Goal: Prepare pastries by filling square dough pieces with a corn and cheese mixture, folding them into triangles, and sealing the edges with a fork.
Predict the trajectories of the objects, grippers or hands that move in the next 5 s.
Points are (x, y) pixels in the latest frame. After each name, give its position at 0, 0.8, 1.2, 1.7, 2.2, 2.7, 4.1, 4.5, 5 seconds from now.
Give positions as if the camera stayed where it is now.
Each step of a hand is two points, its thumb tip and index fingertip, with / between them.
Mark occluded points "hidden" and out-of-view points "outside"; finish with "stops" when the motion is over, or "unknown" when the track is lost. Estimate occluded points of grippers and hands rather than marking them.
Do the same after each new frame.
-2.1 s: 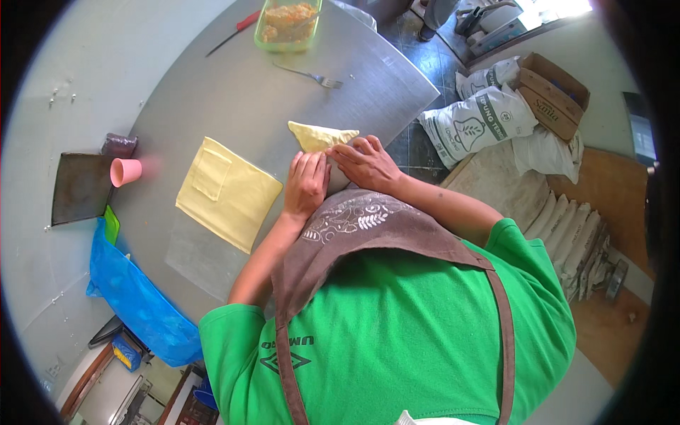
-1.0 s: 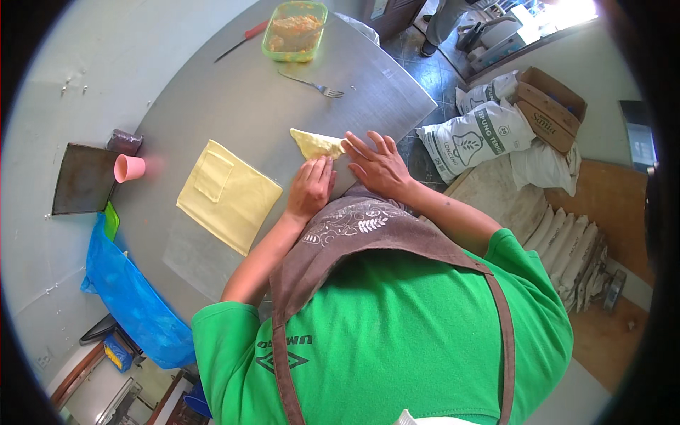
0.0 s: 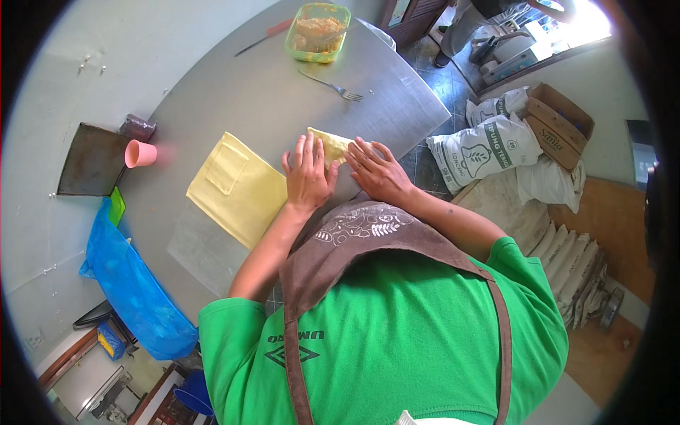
metal fork: (334, 86) (334, 86) (334, 86) (336, 75) (391, 146) (372, 135) (344, 190) (349, 184) (350, 181)
left hand: (334, 162)/(319, 140) (332, 161)/(311, 136) (336, 177)/(330, 158) (335, 182)/(330, 164) (335, 187)/(329, 165) (330, 186)/(327, 171) (327, 186)/(327, 167) (326, 185)/(330, 163) (324, 180)/(339, 158)
right hand: (354, 174)/(347, 154) (341, 88)/(339, 78) (350, 84)/(347, 75) (349, 86)/(341, 79) (397, 148)/(391, 140) (380, 136)/(383, 134) (337, 181)/(346, 197) (344, 177)/(354, 193) (344, 178)/(352, 195)

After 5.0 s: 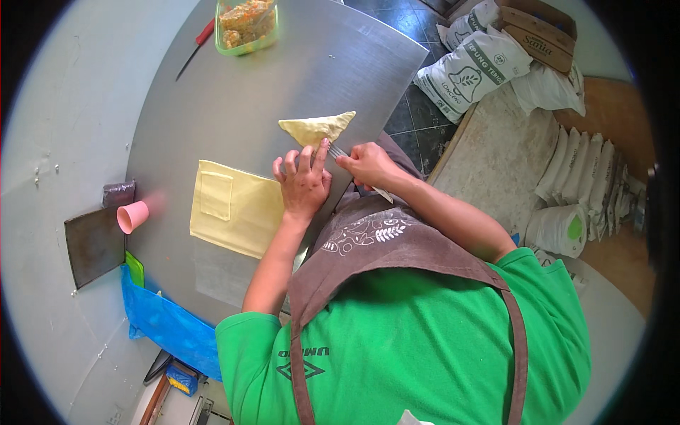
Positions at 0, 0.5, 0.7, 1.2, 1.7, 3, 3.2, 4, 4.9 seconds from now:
metal fork: (346, 159) (351, 152) (348, 151) (353, 143) (359, 147) (363, 131) (378, 134) (232, 166) (287, 178)
left hand: (319, 168)/(326, 139) (320, 164)/(334, 135) (320, 161)/(334, 131) (321, 162)/(336, 128) (320, 160)/(336, 125) (321, 152)/(337, 117) (329, 163)/(327, 134) (281, 187)/(275, 188) (351, 133)/(323, 141)
right hand: (339, 159)/(354, 173) (343, 151)/(359, 165) (343, 152)/(358, 165) (348, 142)/(363, 157) (354, 146)/(368, 161) (356, 129)/(370, 145) (377, 143)/(389, 150) (259, 175)/(256, 173) (296, 167)/(296, 171)

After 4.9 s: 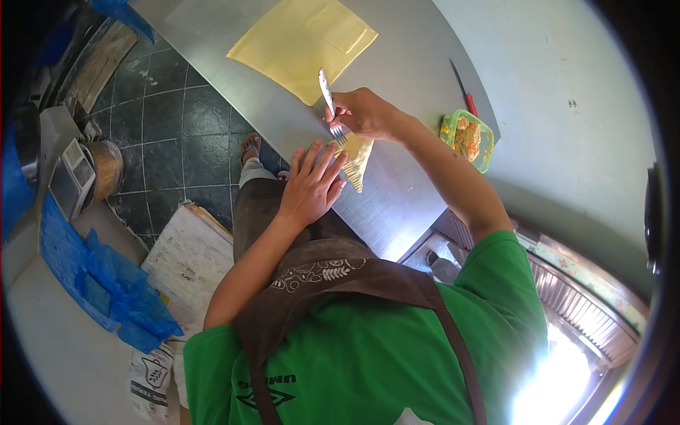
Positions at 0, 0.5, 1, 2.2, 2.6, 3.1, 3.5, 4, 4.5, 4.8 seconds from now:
metal fork: (329, 106) (316, 115) (341, 105) (343, 96) (332, 108) (364, 88) (354, 95) (370, 85) (353, 90) (375, 81)
left hand: (343, 181)/(346, 153) (344, 177)/(345, 151) (353, 171)/(354, 142) (355, 167)/(355, 147) (355, 168)/(357, 145) (361, 163)/(360, 137) (364, 160)/(365, 136) (365, 160)/(367, 133) (369, 157)/(372, 134) (369, 157)/(373, 133)
right hand: (334, 119)/(329, 116) (329, 122)/(325, 120) (345, 115)/(340, 116) (353, 108)/(345, 108) (345, 120)/(337, 121) (365, 103)/(358, 102) (360, 110)/(352, 109) (368, 101)/(364, 100) (360, 108)/(357, 104) (372, 97)/(369, 96)

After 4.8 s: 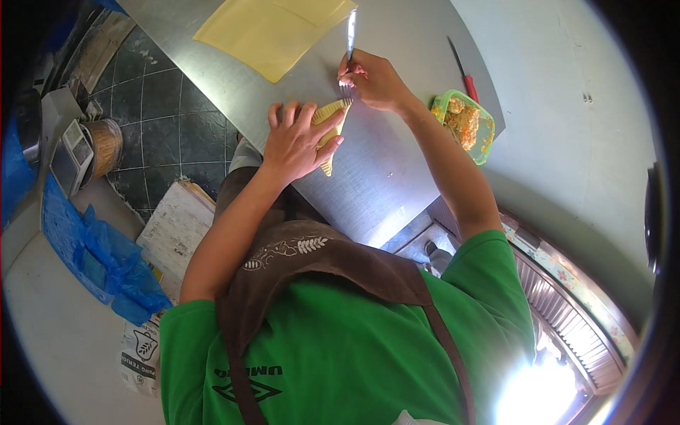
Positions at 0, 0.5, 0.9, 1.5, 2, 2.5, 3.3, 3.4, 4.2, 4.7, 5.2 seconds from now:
triangular filled pastry: (329, 127) (329, 128) (327, 130) (323, 128) (320, 131) (351, 159) outside outside hidden hidden hidden
metal fork: (350, 55) (329, 65) (384, 39) (392, 51) stops
left hand: (339, 138)/(344, 112) (339, 137)/(345, 111) (321, 126)/(322, 102) (312, 122)/(339, 108) (342, 113)/(343, 118) outside unknown
right hand: (346, 72)/(342, 71) (335, 82)/(332, 79) (378, 47)/(382, 44) (304, 145)/(349, 123) (313, 136)/(331, 135) (358, 146)/(358, 143) outside outside unknown

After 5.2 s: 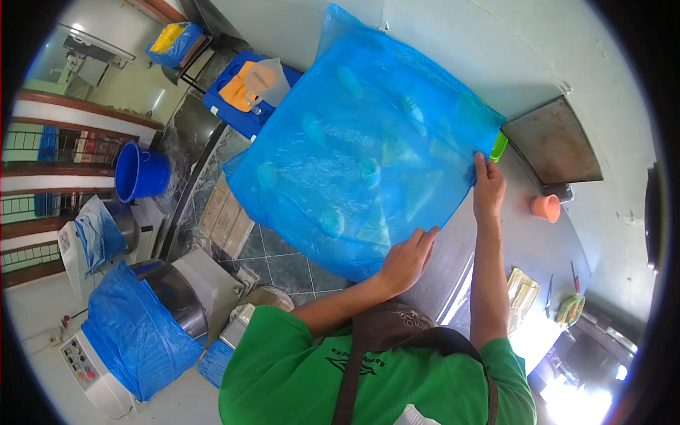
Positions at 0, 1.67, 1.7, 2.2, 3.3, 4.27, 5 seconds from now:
blue plastic cover sheet: (361, 149) (215, 115) (220, 119) (326, 198) (365, 173) (388, 150) (363, 177)
left hand: (434, 247)/(434, 229) (116, 274)/(108, 257) (131, 286)/(122, 269) (338, 324)/(351, 305) (380, 217)/(378, 197) (312, 63)/(308, 51) (354, 287)/(345, 272)
right hand: (479, 151)/(472, 162) outside outside (529, 84)/(532, 105) (473, 156)/(486, 136) (473, 173)/(493, 156) (398, 294)/(389, 278)

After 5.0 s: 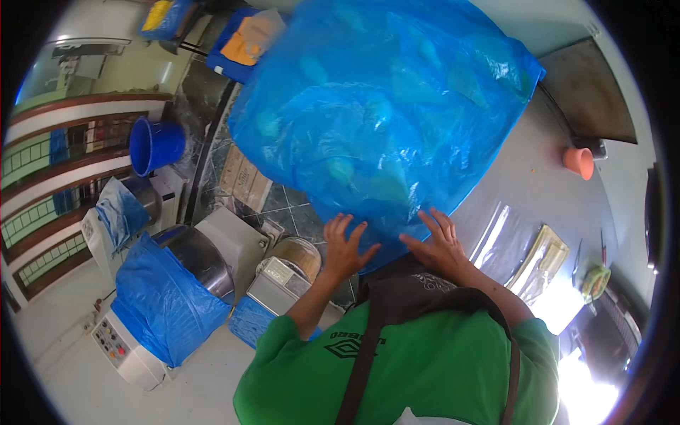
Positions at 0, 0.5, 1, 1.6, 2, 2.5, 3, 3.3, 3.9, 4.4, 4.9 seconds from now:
blue plastic cover sheet: (377, 117) (379, 107) (388, 93) (408, 87) (410, 105) stops
small square dough piece: (552, 257) (552, 257) (552, 257) (552, 257) (552, 257) (552, 257) (552, 257) (547, 252) (553, 270) (538, 318) (536, 324)
left hand: (371, 237)/(360, 221) (235, 112)/(240, 111) (298, 16)/(297, 16) outside outside (485, 144)/(492, 126) (520, 298)/(532, 285) (524, 294)/(532, 281) (529, 288)/(537, 276) (538, 304)/(539, 299) (539, 304)/(534, 310)
right hand: (419, 246)/(408, 227) (400, 271)/(387, 261) (384, 274)/(380, 262) (401, 274)/(396, 262) (400, 277)/(391, 267) (476, 274)/(475, 265) (558, 249)/(566, 240) (555, 241)/(558, 234) (555, 258)/(555, 249) (547, 311)/(539, 301) (548, 315)/(543, 309)

